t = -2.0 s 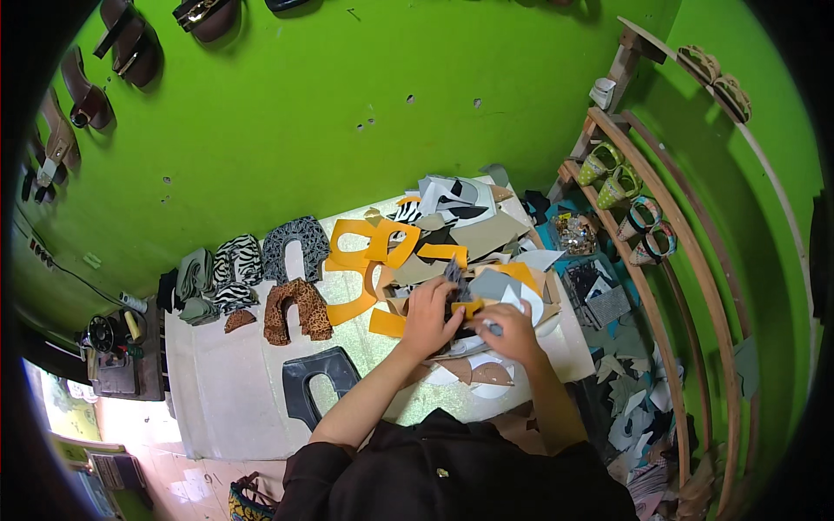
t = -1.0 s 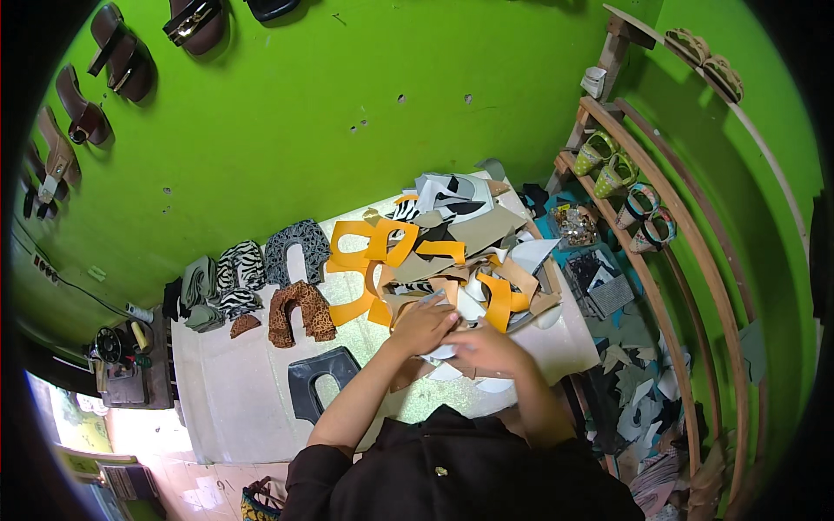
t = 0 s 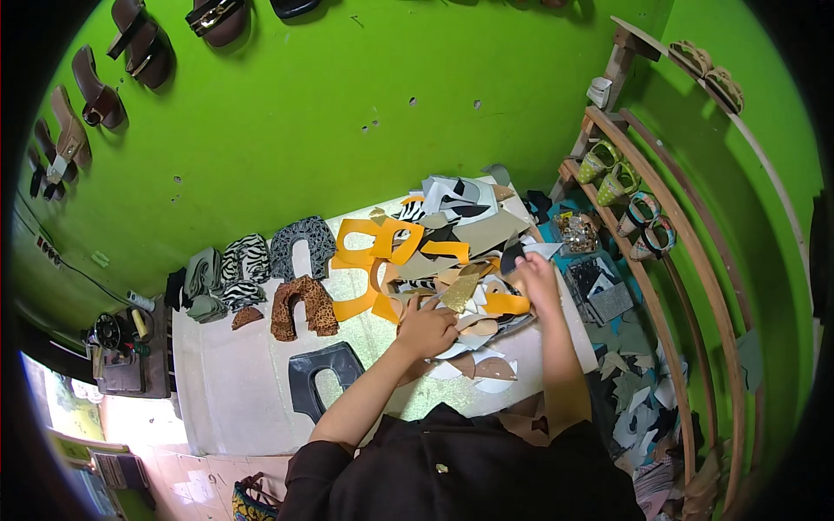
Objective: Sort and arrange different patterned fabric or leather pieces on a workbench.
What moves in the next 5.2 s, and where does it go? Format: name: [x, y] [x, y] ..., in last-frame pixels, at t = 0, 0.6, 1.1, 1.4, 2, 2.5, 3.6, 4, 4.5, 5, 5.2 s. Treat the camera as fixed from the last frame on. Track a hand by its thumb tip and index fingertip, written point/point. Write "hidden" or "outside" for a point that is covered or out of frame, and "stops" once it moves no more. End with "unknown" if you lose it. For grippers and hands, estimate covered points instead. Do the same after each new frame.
leopard-print half-moon piece: hidden hidden hidden [450, 314] [309, 336] [267, 317] [245, 319] stops
zebra-print half-moon piece: [416, 284] [416, 284] [416, 284] [416, 284] [416, 284] [416, 284] [408, 280] [314, 353] [252, 317] [250, 296] [251, 299]
bunch of grey and white leather cutouts: [456, 328] [445, 324] [449, 325] [432, 331] stops
left hand: [453, 327]/[451, 324] [467, 340]/[474, 324] [451, 331]/[454, 328] [412, 347]/[401, 316] [294, 339]/[295, 336] [254, 320]/[253, 320] [265, 330]/[257, 320] [312, 362]/[316, 354] [237, 329]/[237, 327] [237, 297]/[237, 299] [243, 303]/[241, 302]
right hand: [516, 259]/[512, 265] [519, 309]/[520, 290] [494, 290]/[498, 283] [460, 320]/[461, 316] [327, 342]/[335, 341] [305, 350]/[304, 333] [410, 262]/[414, 256] [305, 365]/[301, 340] [274, 321]/[275, 310] [272, 291]/[266, 292] [269, 296]/[265, 293]

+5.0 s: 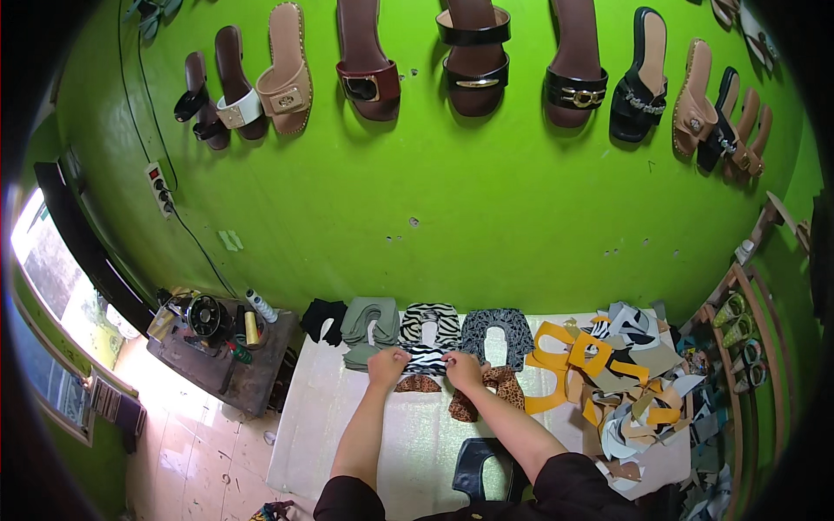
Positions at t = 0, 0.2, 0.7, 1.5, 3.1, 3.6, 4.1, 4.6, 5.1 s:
leopard-print half-moon piece: hidden hidden hidden hidden [690, 396] [649, 427] [644, 419] [641, 423] [637, 420]
bunch of grey and white leather cutouts: [623, 435] [623, 435] [623, 435] [618, 433] [618, 412] stops
left hand: [408, 356]/[405, 357] [409, 362]/[404, 360] [428, 377]/[420, 359] [586, 467]/[596, 442] [619, 438]/[626, 418] [646, 440]/[640, 434] [642, 424]/[635, 426] [639, 427]/[635, 424] [631, 427]/[634, 406]
right hand: [451, 363]/[442, 361] [445, 366]/[439, 362] [460, 411]/[464, 392] [613, 460]/[621, 440] [696, 393]/[694, 396] [659, 422]/[656, 422] [639, 420]/[643, 405] [665, 410]/[666, 403] [657, 418]/[655, 414]

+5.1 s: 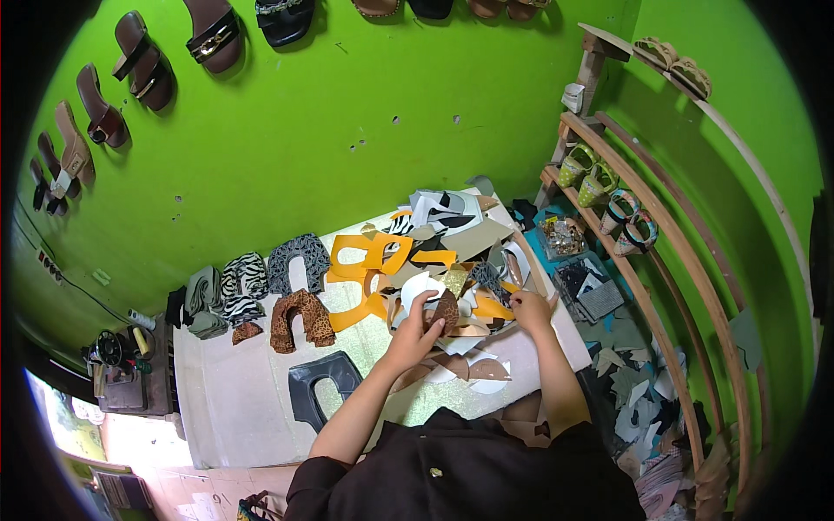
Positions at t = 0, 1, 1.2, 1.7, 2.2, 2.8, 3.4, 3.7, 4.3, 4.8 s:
leopard-print half-moon piece: [444, 313] [411, 365] [405, 368] [404, 370] [355, 371] [248, 333] [255, 330] [245, 332] stops
left hand: [441, 323]/[436, 297] [407, 362]/[419, 352] [397, 372]/[414, 361] [402, 364]/[413, 366] [344, 367]/[345, 361] [244, 342]/[245, 337] [249, 340]/[253, 333] [249, 353]/[233, 345] [332, 396]/[289, 379] [328, 398]/[296, 383]
right hand: [513, 303]/[511, 299] [412, 355]/[413, 333] [409, 351]/[412, 330] [404, 359]/[405, 338] [370, 380]/[369, 374] [270, 339]/[269, 336] [271, 349]/[270, 334] [273, 362]/[270, 337] [354, 400]/[378, 365] [353, 394]/[372, 364]

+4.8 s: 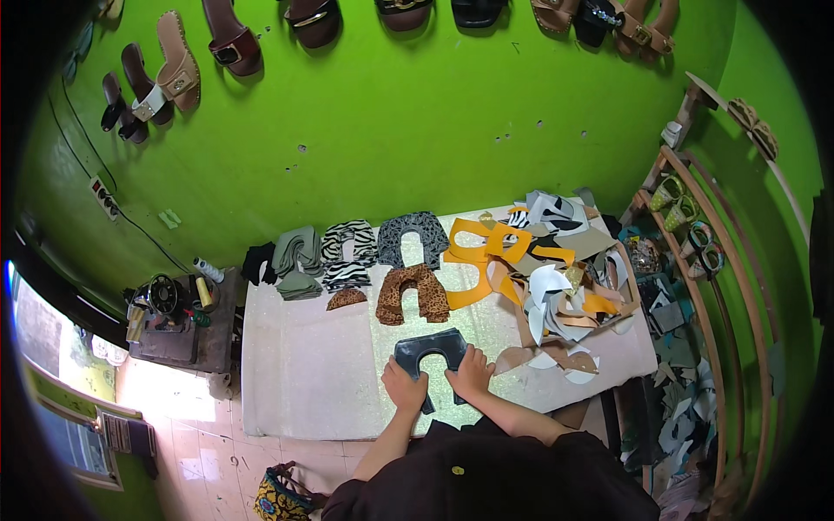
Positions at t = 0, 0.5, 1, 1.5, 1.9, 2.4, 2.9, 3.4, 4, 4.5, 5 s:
zebra-print half-moon piece: [517, 219] [517, 219] [517, 219] [517, 219] [517, 219] [509, 232] [511, 229] [541, 218] [576, 213] [554, 323] [555, 318]
yellow half-moon piece: hidden hidden [515, 210] [515, 210] [515, 210] hidden hidden hidden hidden [546, 285] [586, 308]
left hand: [422, 375]/[390, 356] [451, 363]/[447, 343] [486, 341]/[476, 322] [491, 350]/[482, 334] [491, 349]/[483, 334] [472, 315]/[459, 299] [464, 321]/[458, 310] [463, 323]/[458, 313] [526, 262]/[536, 266] [533, 293]/[535, 287] [561, 297]/[558, 296]
right hand: [447, 373]/[471, 346] [452, 378]/[453, 350] [511, 263]/[508, 256] [511, 262]/[507, 251] [554, 261]/[549, 250] [516, 243]/[502, 223] [513, 240]/[507, 230] [536, 205]/[534, 201] [578, 218]/[571, 205] [564, 318]/[554, 310] [579, 294]/[578, 276]

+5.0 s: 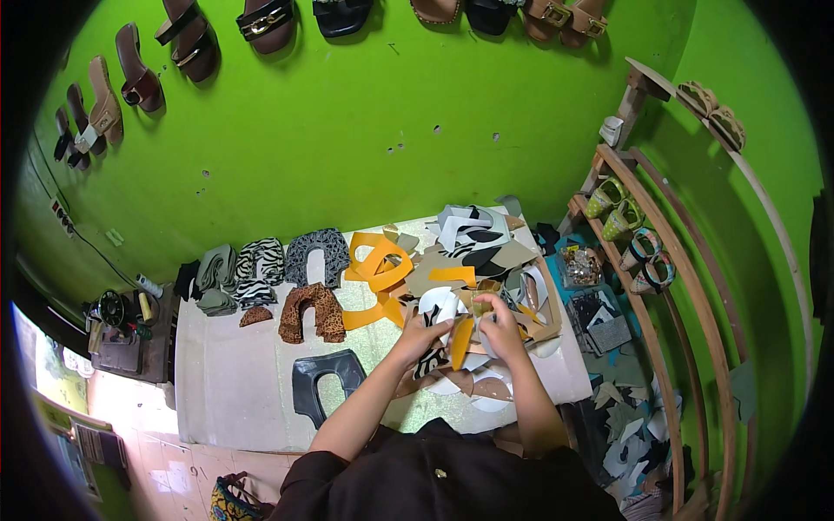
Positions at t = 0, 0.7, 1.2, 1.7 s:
zebra-print half-moon piece: [431, 349] [401, 337] [407, 342] [396, 340]
yellow half-moon piece: [461, 341] [443, 365] [443, 365] hidden
left hand: [453, 323]/[454, 320] [397, 301]/[403, 298] [385, 296]/[400, 294] [369, 309]/[385, 305]
right hand: [478, 319]/[479, 298] [495, 288]/[505, 278] [425, 329]/[434, 310] [419, 326]/[416, 331]

